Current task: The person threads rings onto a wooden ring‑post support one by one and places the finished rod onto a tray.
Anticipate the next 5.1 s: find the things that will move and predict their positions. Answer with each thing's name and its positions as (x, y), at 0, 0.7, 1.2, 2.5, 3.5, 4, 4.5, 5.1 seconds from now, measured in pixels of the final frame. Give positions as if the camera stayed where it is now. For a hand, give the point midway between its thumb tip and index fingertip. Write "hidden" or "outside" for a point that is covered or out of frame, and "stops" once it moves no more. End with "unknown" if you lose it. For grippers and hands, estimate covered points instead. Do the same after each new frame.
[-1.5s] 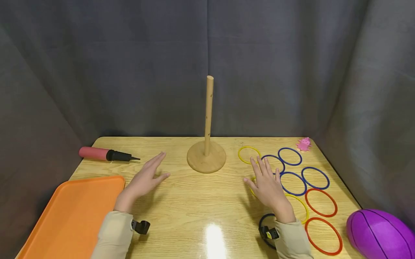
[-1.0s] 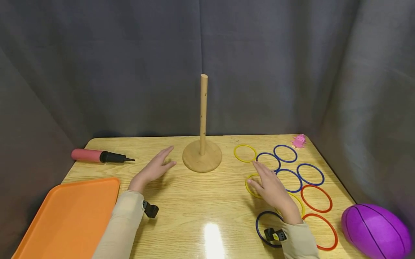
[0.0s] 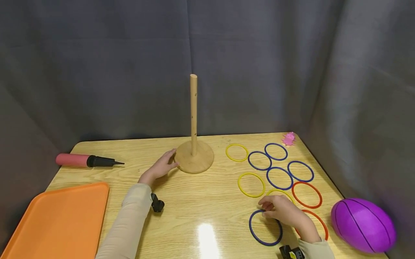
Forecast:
wooden ring post with round base: (194, 141) (194, 141) (194, 141) (196, 154) (198, 172) (198, 183) stops
blue plastic ring: (266, 227) (266, 236) (265, 235) (259, 228) (250, 215) (243, 198) (239, 179) (221, 142)
left hand: (180, 154) (182, 154) (184, 154) (185, 165) (185, 183) (184, 192) stops
right hand: (258, 206) (263, 214) (263, 215) (258, 207) (255, 198) (250, 183) (248, 165) (232, 134)

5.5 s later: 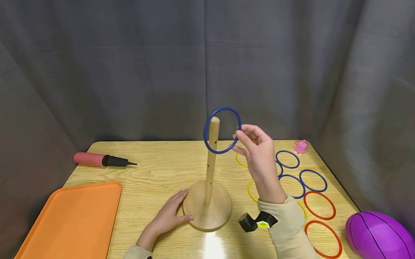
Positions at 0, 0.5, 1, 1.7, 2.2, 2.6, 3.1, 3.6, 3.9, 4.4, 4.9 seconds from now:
blue plastic ring: (222, 130) (216, 139) (210, 161) (205, 189) (207, 197) stops
right hand: (237, 131) (233, 140) (225, 159) (217, 177) (217, 185) (218, 186) (223, 182) (248, 170) (258, 169) (266, 177) (265, 182)

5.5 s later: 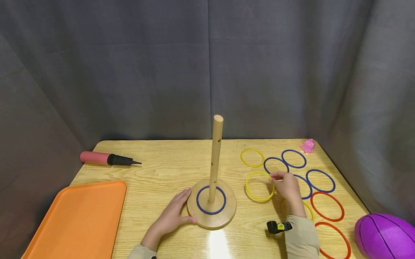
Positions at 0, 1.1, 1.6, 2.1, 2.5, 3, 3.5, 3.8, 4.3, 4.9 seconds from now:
yellow plastic ring: (260, 186) (259, 146) (242, 131) (221, 130) (217, 145) (216, 161) (214, 179) (213, 188) (213, 198) (213, 201)
right hand: (267, 175) (264, 139) (253, 127) (239, 131) (234, 143) (230, 156) (226, 170) (224, 177) (223, 185) (225, 185)

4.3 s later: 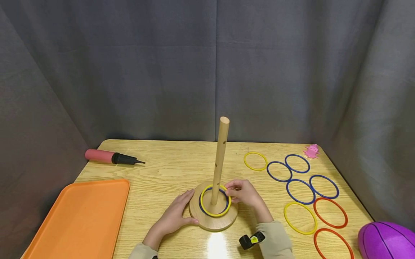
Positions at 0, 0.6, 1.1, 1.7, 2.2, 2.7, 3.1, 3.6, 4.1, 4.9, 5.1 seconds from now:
right hand: (226, 187) (227, 187) (244, 180) (269, 180) (288, 189) (295, 195) (294, 198) (299, 198) (299, 200) stops

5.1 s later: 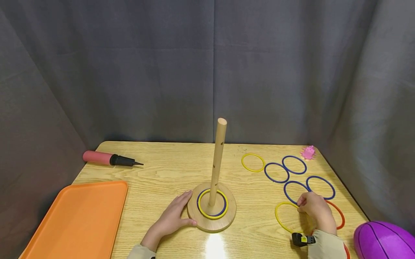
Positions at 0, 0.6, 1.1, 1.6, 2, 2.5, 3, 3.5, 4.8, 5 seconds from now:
yellow plastic ring: (290, 218) (283, 208) (278, 202) (269, 186) (257, 171) (255, 157) (241, 144) (231, 133) (223, 151) (222, 155)
right hand: (295, 203) (286, 195) (282, 188) (277, 175) (268, 163) (264, 148) (252, 137) (245, 133) (238, 152) (237, 155)

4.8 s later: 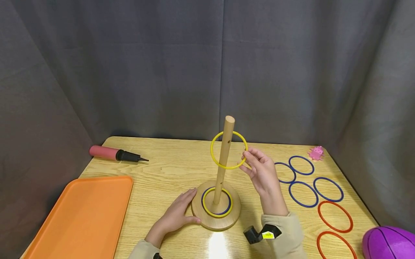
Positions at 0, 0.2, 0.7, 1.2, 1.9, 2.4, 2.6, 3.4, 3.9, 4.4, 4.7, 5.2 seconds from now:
yellow plastic ring: (229, 150) (228, 154) (226, 163) (223, 172) (222, 181) (221, 192) (221, 194) stops
right hand: (245, 151) (244, 154) (241, 163) (236, 169) (234, 175) (232, 181) (231, 183) (235, 184) (245, 178) (261, 177) (274, 178) (279, 186)

